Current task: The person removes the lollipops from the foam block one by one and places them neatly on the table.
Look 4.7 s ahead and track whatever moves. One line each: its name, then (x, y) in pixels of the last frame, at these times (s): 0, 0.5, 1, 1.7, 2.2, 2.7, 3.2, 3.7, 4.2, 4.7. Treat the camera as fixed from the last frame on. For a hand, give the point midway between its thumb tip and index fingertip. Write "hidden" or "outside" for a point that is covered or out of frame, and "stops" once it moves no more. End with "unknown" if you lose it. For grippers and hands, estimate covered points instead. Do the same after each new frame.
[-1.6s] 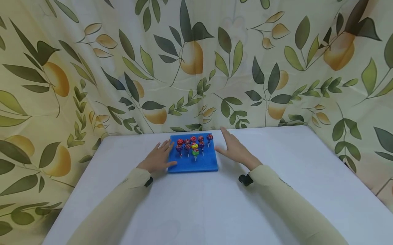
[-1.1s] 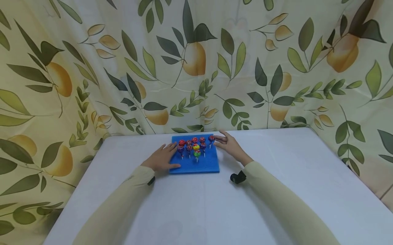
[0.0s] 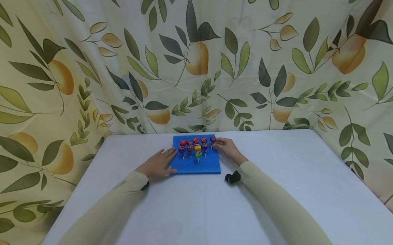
purple and red lollipop: (213, 139) (213, 139) (213, 135) (224, 135) (233, 146) (230, 147) stops
right hand: (221, 142) (219, 144) (219, 140) (235, 140) (246, 146) (243, 147) (245, 147) (253, 147) stops

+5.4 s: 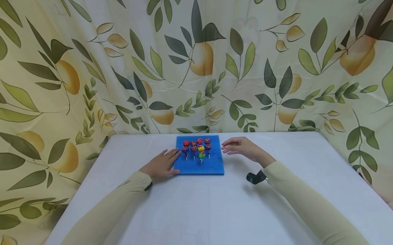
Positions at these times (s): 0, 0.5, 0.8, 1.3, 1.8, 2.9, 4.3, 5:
green lollipop: (202, 155) (202, 155) (202, 155) (202, 156) (200, 153) (210, 150) (235, 156) (236, 156)
right hand: (230, 146) (214, 156) (211, 157) (208, 158) (208, 155) (220, 152) (247, 155) (249, 155)

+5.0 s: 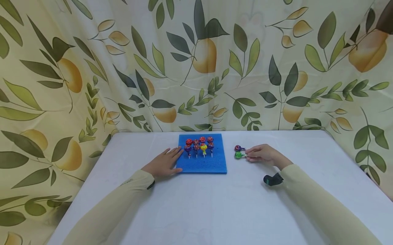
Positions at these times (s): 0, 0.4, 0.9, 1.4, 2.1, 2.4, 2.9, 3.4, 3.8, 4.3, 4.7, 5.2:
purple lollipop: (211, 146) (211, 146) (211, 146) (211, 146) (211, 146) (211, 146) (211, 146) (210, 146) (211, 146) (215, 143) (229, 147) (241, 159)
right hand: (253, 154) (258, 154) (258, 154) (266, 151) (234, 143) (225, 145) (220, 148) (219, 151) (219, 151) (223, 148) (240, 150) (255, 158)

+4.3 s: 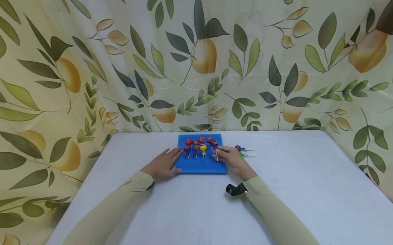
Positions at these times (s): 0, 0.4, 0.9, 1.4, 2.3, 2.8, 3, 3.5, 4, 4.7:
purple lollipop: (214, 143) (228, 147) (241, 159) stops
right hand: (222, 149) (240, 151) (255, 158) (253, 161) (256, 161) (258, 163) (258, 161) (265, 156) (241, 146) (212, 148)

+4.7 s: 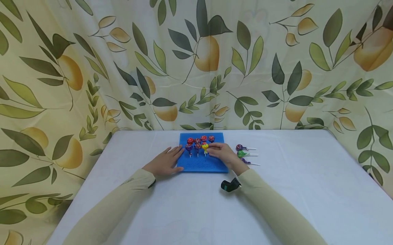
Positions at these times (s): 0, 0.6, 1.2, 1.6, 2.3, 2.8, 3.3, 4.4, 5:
yellow lollipop: (205, 146) (205, 147) (210, 143) (225, 139) (244, 162) (245, 170) stops
right hand: (214, 147) (212, 151) (216, 145) (232, 143) (256, 162) (257, 170) (257, 171) (274, 164) (244, 139)

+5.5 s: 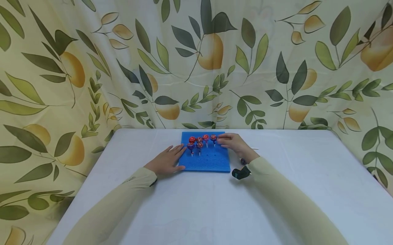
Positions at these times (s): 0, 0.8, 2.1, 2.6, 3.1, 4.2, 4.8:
purple and red lollipop: (214, 138) (214, 138) (216, 132) (219, 128) (223, 125) (235, 139) (247, 152)
right hand: (224, 139) (221, 142) (221, 137) (224, 133) (228, 130) (248, 146) (263, 154)

